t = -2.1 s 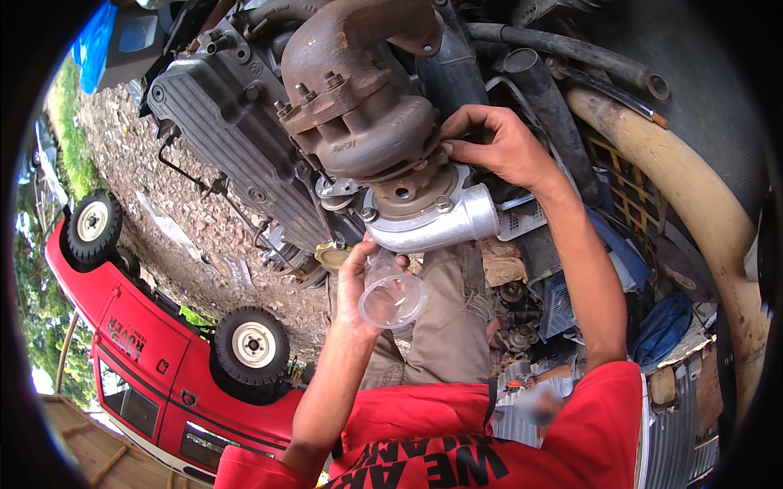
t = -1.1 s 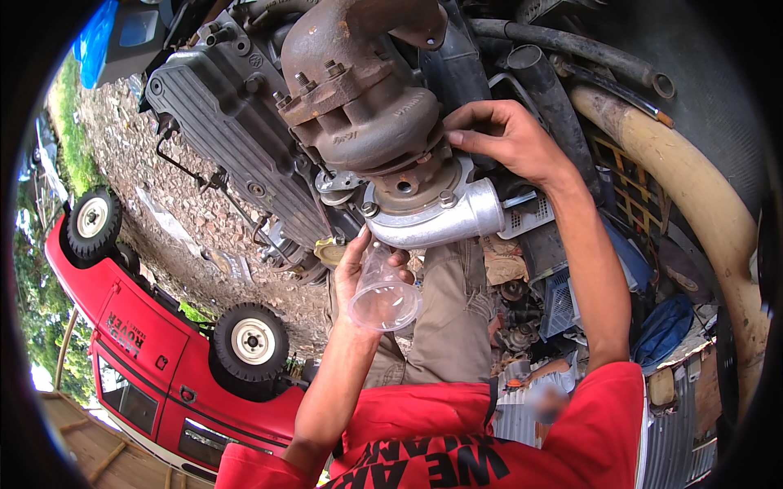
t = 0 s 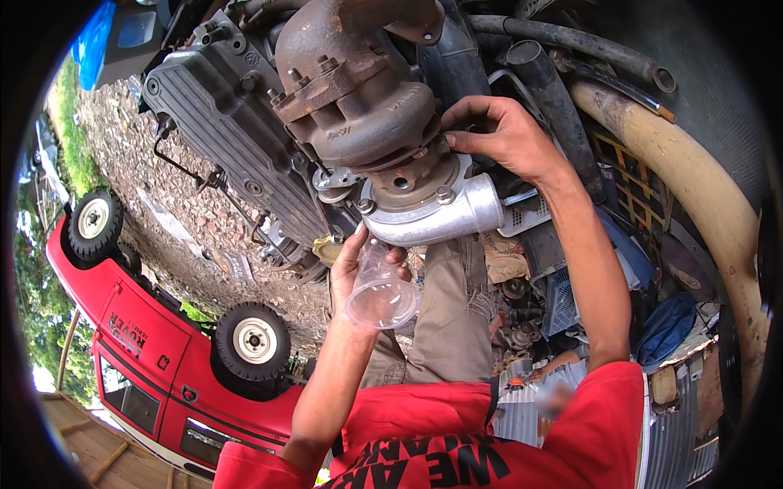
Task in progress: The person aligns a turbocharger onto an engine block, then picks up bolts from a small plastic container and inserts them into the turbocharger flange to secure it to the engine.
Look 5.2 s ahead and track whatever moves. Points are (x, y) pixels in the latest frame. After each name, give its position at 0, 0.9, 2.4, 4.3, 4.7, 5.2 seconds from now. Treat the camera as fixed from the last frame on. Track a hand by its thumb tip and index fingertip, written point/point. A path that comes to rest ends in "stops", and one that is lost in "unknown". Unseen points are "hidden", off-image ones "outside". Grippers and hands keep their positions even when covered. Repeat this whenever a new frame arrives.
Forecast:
clear plastic cup: (380, 291) (380, 293) (391, 285) (348, 288) (340, 290) (356, 287)
left hand: (355, 229)/(374, 219) (356, 229)/(373, 220) (363, 224)/(379, 217) (325, 239)/(354, 208) (317, 244)/(348, 215) (332, 242)/(362, 218)
right hand: (449, 138)/(440, 126) (448, 135)/(436, 134) (464, 133)/(451, 130) (470, 117)/(463, 109) (480, 113)/(472, 110) (488, 118)/(475, 106)

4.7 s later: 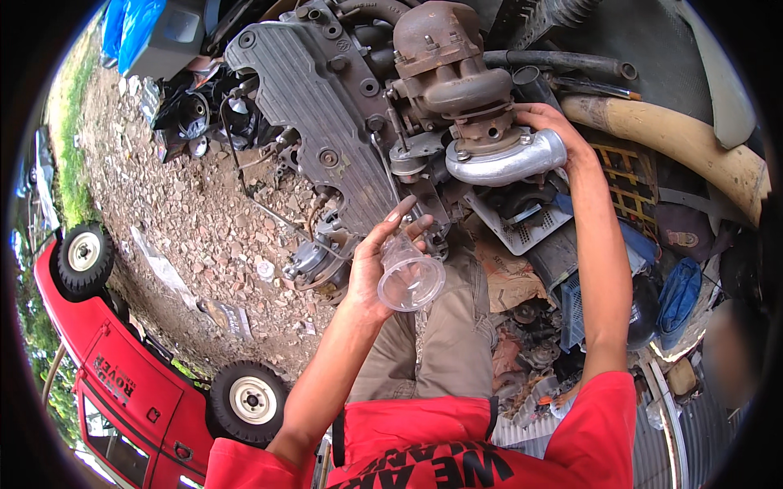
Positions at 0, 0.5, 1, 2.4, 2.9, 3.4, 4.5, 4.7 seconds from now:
clear plastic cup: (409, 274) (424, 270) (444, 262) (465, 250) (475, 257) (456, 250) (445, 249) (446, 258)
left hand: (392, 218)/(411, 201) (404, 219)/(422, 205) (428, 201)/(449, 194) (438, 195)/(459, 181) (452, 201)/(471, 181) (434, 188)/(469, 182) (430, 191)/(450, 180) (432, 196)/(449, 179)
right hand: (513, 112)/(504, 113) (518, 117)/(505, 111) (518, 120)/(504, 114) (532, 125)/(521, 120) (554, 114)/(537, 127) (551, 129)/(549, 115) (526, 117)/(516, 125) (523, 123)/(515, 129)

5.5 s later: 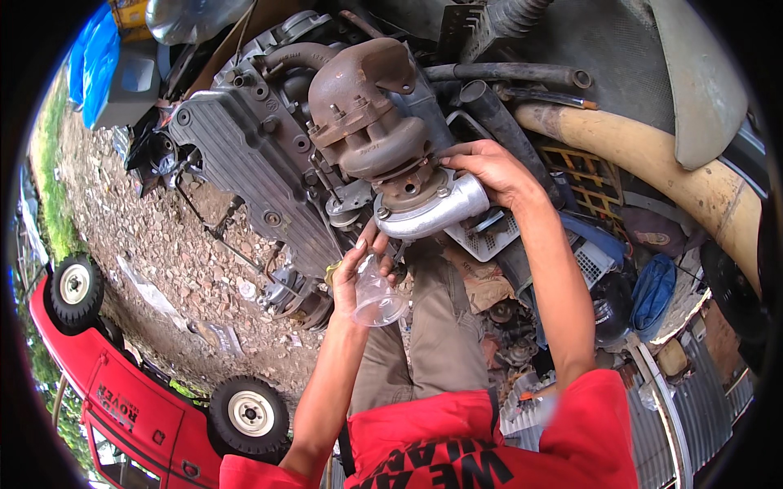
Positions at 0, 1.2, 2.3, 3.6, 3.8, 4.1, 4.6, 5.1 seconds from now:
clear plastic cup: (376, 295) (367, 305) (368, 303) (333, 312) (266, 374) outside (157, 419) hidden
left hand: (357, 242)/(377, 217) (349, 251)/(372, 231) (349, 250)/(370, 232) (289, 281)/(310, 273) (189, 348)/(219, 331) outside (112, 411)/(109, 407) (183, 376)/(205, 334)
right hand: (446, 161)/(435, 160) (433, 170)/(425, 168) (438, 138)/(428, 136) (338, 370)/(335, 357) (336, 389)/(304, 363) (269, 422)/(203, 441) (251, 428)/(228, 431) (235, 414)/(239, 412)

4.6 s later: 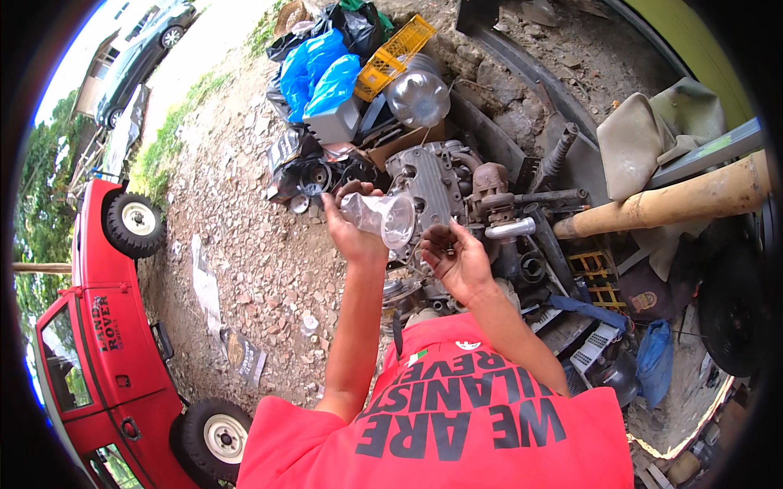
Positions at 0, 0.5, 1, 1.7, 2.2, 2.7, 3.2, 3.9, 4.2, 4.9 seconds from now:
short steel hex bolt: hidden hidden hidden (462, 245) (461, 234) (461, 240) (429, 263) (423, 261) (417, 262) (415, 267)
small metal washer: hidden hidden hidden (433, 251) (422, 244) (414, 250) (423, 265) (418, 260) (416, 263) (410, 269)
left hand: (326, 200)/(358, 186) (370, 240)/(392, 235) (418, 251)/(434, 246) (412, 241)/(438, 230) (418, 252)/(428, 225) (411, 251)/(423, 234) (424, 281)/(426, 276) (415, 272)/(414, 255) (414, 278)/(414, 258) (404, 279)/(412, 260)
right hand: (458, 225)/(437, 230) (444, 227)/(429, 243) (417, 247)/(423, 249) (464, 243)/(454, 237) (464, 235)/(455, 224) (468, 238)/(457, 230) (438, 265)/(432, 251) (429, 273)/(433, 251) (426, 273)/(431, 252) (420, 280)/(420, 256)

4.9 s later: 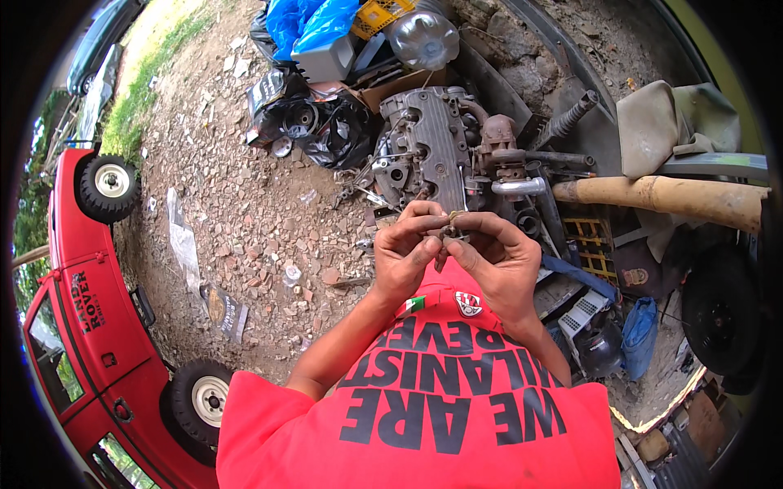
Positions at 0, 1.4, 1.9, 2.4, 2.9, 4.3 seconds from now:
short steel hex bolt: (449, 232) (457, 238) (454, 240) (453, 238) (454, 235) (478, 251)
small metal washer: (440, 233) (431, 232) (435, 233) (439, 231) (447, 234) (476, 252)
left hand: (433, 245)/(442, 222) (409, 231)/(435, 224) (419, 234)/(427, 227) (426, 237)/(423, 235) (440, 247)/(435, 240) (474, 258)/(474, 244)
right hand: (455, 249)/(456, 220) (457, 253)/(462, 225) (453, 255)/(464, 230) (455, 252)/(465, 232) (462, 250)/(464, 231) (484, 251)/(478, 243)

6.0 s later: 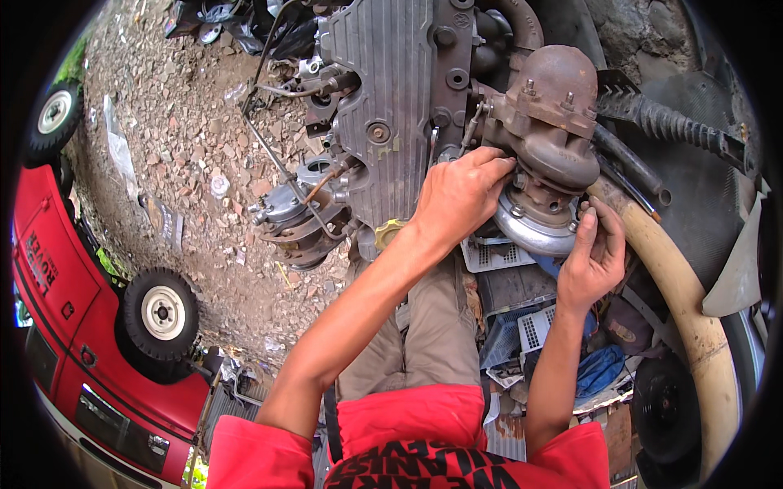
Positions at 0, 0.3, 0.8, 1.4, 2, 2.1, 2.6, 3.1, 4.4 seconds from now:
left hand: (504, 178)/(506, 163) (500, 177)/(502, 167) (494, 171)/(498, 162) (495, 172)/(503, 161) (498, 173)/(497, 157) (498, 173)/(496, 158) (495, 173)/(500, 159) (497, 170)/(493, 153) (493, 165)/(493, 150)
right hand: (589, 213)/(591, 203) (583, 203)/(586, 199) (586, 205)/(587, 201) (610, 207)/(609, 200) (585, 216)/(580, 206) stops

